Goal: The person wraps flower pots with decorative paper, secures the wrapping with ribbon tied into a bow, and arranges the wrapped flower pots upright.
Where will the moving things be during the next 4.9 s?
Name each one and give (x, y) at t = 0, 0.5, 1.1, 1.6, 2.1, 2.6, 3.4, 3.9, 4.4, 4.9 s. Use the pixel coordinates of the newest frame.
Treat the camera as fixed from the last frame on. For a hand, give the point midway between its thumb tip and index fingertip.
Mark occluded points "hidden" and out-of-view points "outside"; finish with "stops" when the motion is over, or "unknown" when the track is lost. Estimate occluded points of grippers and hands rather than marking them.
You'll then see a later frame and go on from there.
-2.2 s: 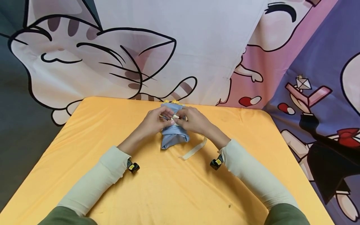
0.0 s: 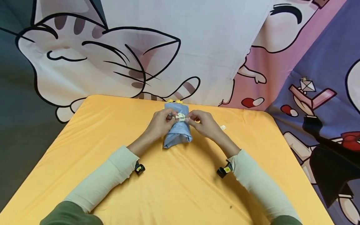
right hand: (185, 120) (181, 118) (180, 115) (180, 116) (180, 114) (180, 114) (178, 117) (182, 114) (186, 113) (189, 119)

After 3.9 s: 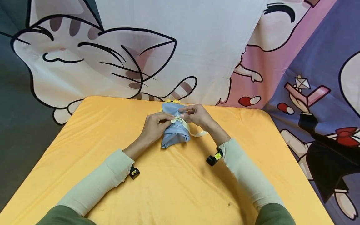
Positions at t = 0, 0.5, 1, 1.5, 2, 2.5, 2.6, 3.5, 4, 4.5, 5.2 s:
yellow flower pot wrapped in blue paper: (174, 124) (174, 124) (174, 124) (174, 124) (174, 124) (174, 124) (174, 124) (175, 123) (175, 122) (174, 109) (175, 112)
left hand: (173, 120) (172, 120) (169, 118) (163, 119) (160, 121) (160, 121) (161, 120) (169, 123) (170, 122) (170, 108) (158, 114)
right hand: (180, 114) (183, 113) (186, 118) (191, 120) (192, 122) (192, 123) (192, 122) (178, 124) (178, 126) (176, 112) (179, 113)

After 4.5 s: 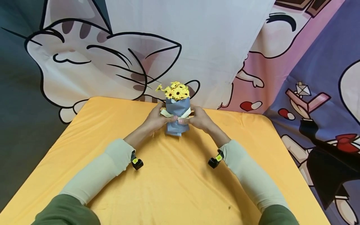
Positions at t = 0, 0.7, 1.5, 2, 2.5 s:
cream ribbon: (178, 117) (177, 128) (176, 121) (177, 121) (177, 124)
left hand: (173, 110) (160, 116) (172, 114) (171, 113) (171, 128)
right hand: (179, 114) (182, 116) (179, 117) (180, 116) (183, 133)

